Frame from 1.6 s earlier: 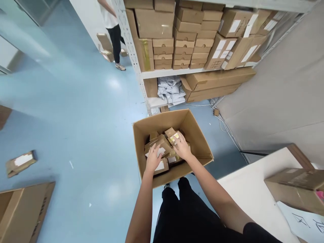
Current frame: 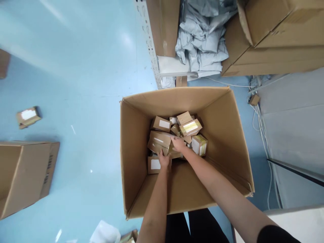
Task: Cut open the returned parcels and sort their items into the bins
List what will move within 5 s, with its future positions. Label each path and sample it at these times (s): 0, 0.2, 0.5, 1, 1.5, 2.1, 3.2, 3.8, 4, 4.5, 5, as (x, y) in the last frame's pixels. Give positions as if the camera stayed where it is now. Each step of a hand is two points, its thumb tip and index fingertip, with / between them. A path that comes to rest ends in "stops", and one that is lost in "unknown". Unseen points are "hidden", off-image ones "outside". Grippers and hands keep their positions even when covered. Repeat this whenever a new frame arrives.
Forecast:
small taped cardboard parcel: (160, 142) (160, 141) (176, 135) (194, 138) outside outside outside outside outside outside outside
left hand: (169, 154)/(162, 147) (171, 151)/(164, 144) (177, 150)/(176, 141) (188, 164)/(197, 155) outside outside outside outside outside outside outside
right hand: (172, 146)/(169, 138) (175, 146)/(173, 137) (187, 150)/(186, 140) (206, 164)/(208, 150) outside outside outside outside outside outside outside

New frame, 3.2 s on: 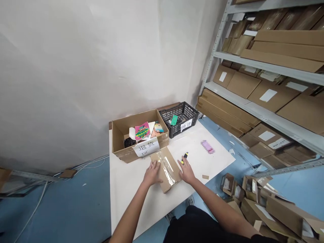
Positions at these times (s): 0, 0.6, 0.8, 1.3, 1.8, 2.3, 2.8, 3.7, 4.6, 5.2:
small taped cardboard parcel: (166, 169) (169, 171) (169, 171) (171, 169) (170, 169) (172, 170) (170, 173) (160, 181) (160, 178) (160, 177)
black and yellow utility knife: (184, 158) (184, 158) (183, 159) (178, 151) (166, 162) (184, 180) (192, 171) (178, 169) (180, 174) (181, 173)
left hand: (160, 182)/(159, 163) (164, 182)/(160, 164) (164, 182)/(160, 164) (168, 181)/(162, 164) (169, 182)/(163, 163) (171, 181)/(164, 164) (174, 183)/(163, 171) (163, 194)/(162, 177) (167, 189)/(164, 176) (155, 172)/(153, 164)
right hand: (181, 171)/(177, 160) (184, 163)/(183, 157) (181, 160)/(183, 156) (179, 155)/(178, 146) (167, 166)/(164, 158) (191, 191)/(185, 182) (188, 176)/(192, 167) (177, 168)/(178, 162) (182, 182)/(179, 174) (176, 180)/(183, 169)

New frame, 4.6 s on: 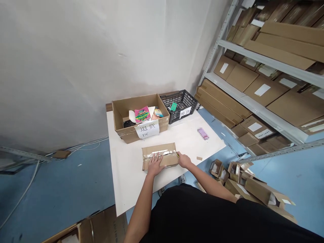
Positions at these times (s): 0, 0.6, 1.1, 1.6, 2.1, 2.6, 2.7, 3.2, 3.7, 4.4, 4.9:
small taped cardboard parcel: (159, 157) (160, 156) (168, 155) (165, 154) (155, 161) (154, 159) (155, 159) (155, 158) (155, 160) (171, 154) (151, 159)
black and yellow utility knife: (178, 155) (178, 154) (172, 132) (185, 152) (171, 141) (172, 147) (172, 148) (171, 148) (178, 156) (180, 141) (169, 151)
left hand: (165, 165)/(162, 155) (155, 151)/(153, 145) (158, 165)/(158, 162) (171, 163)/(170, 151) (165, 163)/(160, 155) (167, 162)/(161, 154) (167, 162)/(161, 153) (167, 162)/(161, 154) (164, 162)/(160, 155) (166, 162)/(162, 156) (140, 166)/(136, 163)
right hand: (180, 160)/(177, 154) (174, 159)/(180, 151) (169, 135)/(175, 128) (179, 156)/(185, 147) (168, 142)/(171, 135) (174, 150)/(171, 147) (174, 150)/(170, 147) (173, 154)/(170, 149) (178, 159)/(177, 153) (178, 141)/(179, 144) (168, 144)/(167, 148)

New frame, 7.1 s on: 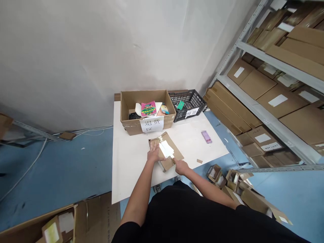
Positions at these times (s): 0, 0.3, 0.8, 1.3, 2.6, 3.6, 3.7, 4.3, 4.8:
small taped cardboard parcel: (166, 151) (166, 152) (166, 151) (166, 150) (158, 151) (158, 150) (158, 150) (162, 153) (166, 147)
black and yellow utility knife: (174, 161) (181, 167) (163, 144) (176, 164) (177, 149) (182, 153) (178, 154) (175, 150) (179, 136)
left hand: (166, 160)/(158, 144) (166, 159)/(159, 144) (167, 159)/(159, 145) (166, 159)/(158, 145) (167, 160)/(164, 148) (159, 154)/(156, 147) (156, 153)/(153, 146) (154, 155)/(151, 148) (157, 162)/(155, 150)
right hand: (176, 168)/(172, 160) (183, 171)/(178, 163) (161, 153)/(161, 141) (179, 174)/(175, 164) (179, 153)/(177, 146) (178, 155)/(182, 149) (175, 156)/(181, 149) (170, 154)/(177, 145) (175, 140)/(180, 132)

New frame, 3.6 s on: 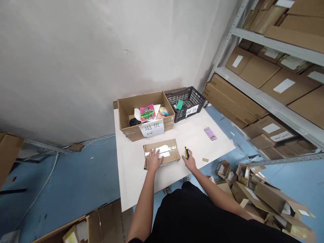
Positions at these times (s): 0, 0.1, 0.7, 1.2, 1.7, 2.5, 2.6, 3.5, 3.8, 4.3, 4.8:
small taped cardboard parcel: (161, 153) (161, 153) (166, 156) (169, 150) (162, 149) (162, 154) (162, 153) (164, 151) (166, 152) (172, 149) (174, 148)
black and yellow utility knife: (186, 153) (183, 155) (179, 150) (182, 136) (182, 141) (179, 148) (180, 150) (195, 144) stops
left hand: (163, 158)/(160, 150) (159, 157)/(156, 150) (158, 159)/(154, 153) (162, 166)/(159, 154) (169, 162)/(164, 150) (169, 159)/(164, 151) unknown
right hand: (183, 157)/(186, 150) (179, 158)/(185, 150) (174, 156)/(180, 146) (178, 142)/(182, 133) (177, 147)/(181, 139) (180, 152)/(178, 146) (182, 157)/(179, 150) unknown

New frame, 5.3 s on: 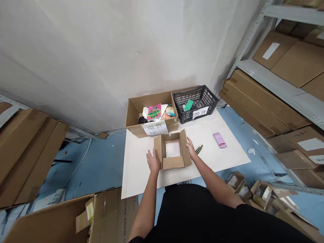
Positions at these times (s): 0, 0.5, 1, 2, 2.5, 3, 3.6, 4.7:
small taped cardboard parcel: (172, 151) (172, 151) (165, 149) (168, 148) (157, 154) (133, 160) stops
flat white and pink packet: (173, 148) (173, 148) (173, 148) (158, 147) (149, 132) (172, 146) (168, 140) (174, 140)
left hand: (158, 157)/(154, 150) (168, 163)/(167, 165) (169, 167)/(166, 157) (169, 163)/(168, 159) (147, 171)/(148, 172) (129, 178)/(129, 169) (169, 157)/(169, 152) (175, 150)/(177, 147)
right hand: (185, 146)/(186, 138) (180, 152)/(182, 144) (173, 145)/(174, 137) (168, 147)/(165, 144) (170, 136)/(170, 134) (177, 144)/(176, 136) (179, 152)/(177, 152) (181, 150)/(181, 150)

